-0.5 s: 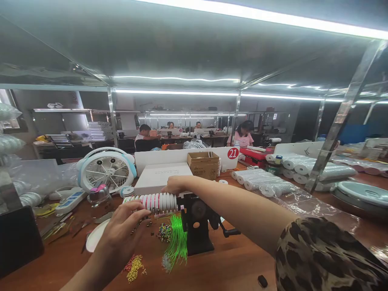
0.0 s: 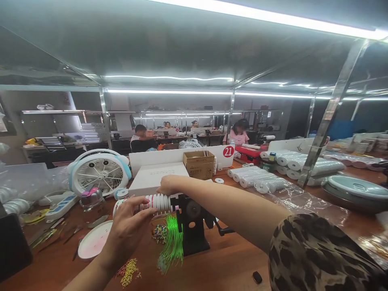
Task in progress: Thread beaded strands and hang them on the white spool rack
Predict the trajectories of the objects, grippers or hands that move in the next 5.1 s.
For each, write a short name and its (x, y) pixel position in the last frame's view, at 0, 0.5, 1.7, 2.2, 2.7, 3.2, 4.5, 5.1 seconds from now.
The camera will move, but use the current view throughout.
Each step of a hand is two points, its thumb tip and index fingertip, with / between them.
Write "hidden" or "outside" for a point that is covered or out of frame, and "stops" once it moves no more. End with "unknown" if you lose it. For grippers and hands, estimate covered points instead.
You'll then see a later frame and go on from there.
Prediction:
left hand: (147, 215)/(156, 212) (145, 220)/(159, 216) (154, 201)/(159, 200) (154, 200)/(159, 200) (146, 187)/(153, 183) (146, 187)/(153, 187) (131, 219)/(138, 212) (135, 219)/(139, 214)

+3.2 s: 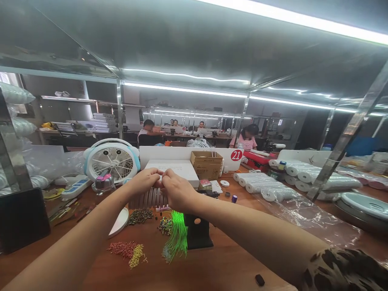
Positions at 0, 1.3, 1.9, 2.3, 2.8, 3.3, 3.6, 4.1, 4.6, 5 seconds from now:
left hand: (161, 177)/(166, 178) (146, 204)/(152, 199) (148, 205)/(152, 201) (146, 206)/(153, 198) (148, 203)/(154, 200) (154, 164)/(151, 169) (153, 193)/(157, 195) (147, 209)/(158, 204) (151, 197)/(157, 196) (155, 190)/(157, 192)
right hand: (165, 193)/(162, 186) (179, 203)/(169, 190) (179, 205)/(170, 188) (179, 204)/(169, 188) (179, 204)/(169, 188) (181, 205)/(170, 188) (179, 204)/(169, 189) (156, 188)/(155, 187) (156, 176)/(155, 179) (156, 184)/(155, 189)

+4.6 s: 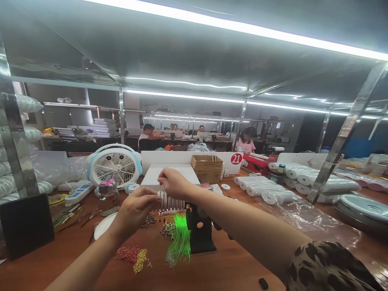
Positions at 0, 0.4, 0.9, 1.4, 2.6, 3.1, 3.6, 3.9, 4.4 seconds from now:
left hand: (156, 200)/(161, 200) (159, 194)/(162, 196) (158, 196)/(160, 193) (159, 203)/(156, 177) (159, 201)/(156, 177) (149, 209)/(153, 189) (149, 205)/(154, 203) (149, 202)/(157, 200) (144, 219)/(157, 215)
right hand: (160, 180)/(159, 183) (161, 188)/(159, 193) (158, 193)/(160, 196) (158, 193)/(159, 194) (160, 207)/(155, 203) (174, 206)/(170, 193) (180, 213)/(172, 195) (182, 211)/(172, 197) (160, 196)/(160, 199)

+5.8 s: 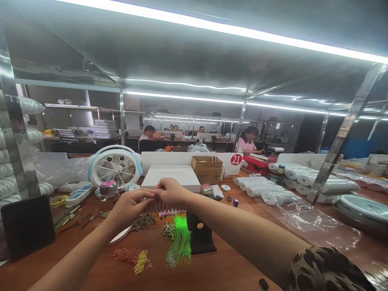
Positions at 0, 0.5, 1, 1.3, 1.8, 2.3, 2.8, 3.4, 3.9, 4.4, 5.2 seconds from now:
left hand: (154, 199)/(159, 197) (154, 211)/(156, 189) (156, 208)/(159, 187) (155, 208)/(159, 188) (156, 207)/(159, 188) (157, 208)/(160, 189) (155, 199)/(157, 187) (164, 208)/(170, 205) (157, 215)/(169, 214) (161, 205)/(168, 199) (170, 187)/(167, 190)
right hand: (155, 194)/(155, 196) (154, 197)/(155, 199) (155, 197)/(154, 193) (154, 197)/(154, 193) (154, 197)/(153, 196) (158, 206)/(154, 204) (167, 206)/(170, 199) (169, 202)/(169, 190) (170, 200)/(169, 190) (170, 186)/(171, 189) (166, 207)/(166, 203)

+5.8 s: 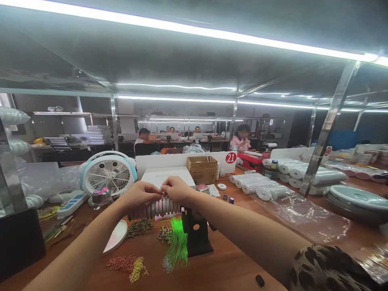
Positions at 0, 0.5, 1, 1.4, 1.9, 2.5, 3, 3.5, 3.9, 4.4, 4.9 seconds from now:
left hand: (162, 195)/(162, 197) (162, 195)/(161, 198) (160, 195)/(158, 196) (157, 195)/(157, 195) (157, 195)/(157, 194) (160, 193)/(157, 194) (157, 195)/(157, 195) (158, 195)/(157, 195) (153, 191)/(159, 190) (152, 212)/(159, 207) (150, 194)/(153, 193)
right hand: (163, 187)/(162, 192) (161, 191)/(161, 196) (161, 197)/(162, 200) (159, 197)/(160, 199) (159, 198)/(160, 197) (158, 201)/(158, 198) (159, 215)/(155, 204) (159, 218)/(157, 206) (166, 204)/(168, 205) (172, 215)/(165, 206) (174, 215)/(169, 208)

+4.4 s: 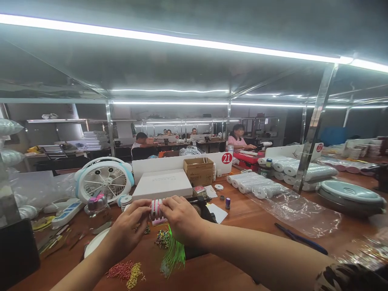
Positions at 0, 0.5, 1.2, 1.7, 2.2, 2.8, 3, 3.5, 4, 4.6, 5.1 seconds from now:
left hand: (147, 217)/(154, 212) (144, 199)/(147, 198) (146, 221)/(155, 220) (151, 199)/(150, 205) (150, 196)/(149, 202) (153, 199)/(153, 204) stops
right hand: (167, 219)/(161, 211) (169, 218)/(164, 212) (167, 215)/(162, 206) (162, 208)/(160, 207) (153, 207)/(152, 206) (156, 194)/(155, 198) (154, 195)/(154, 200) stops

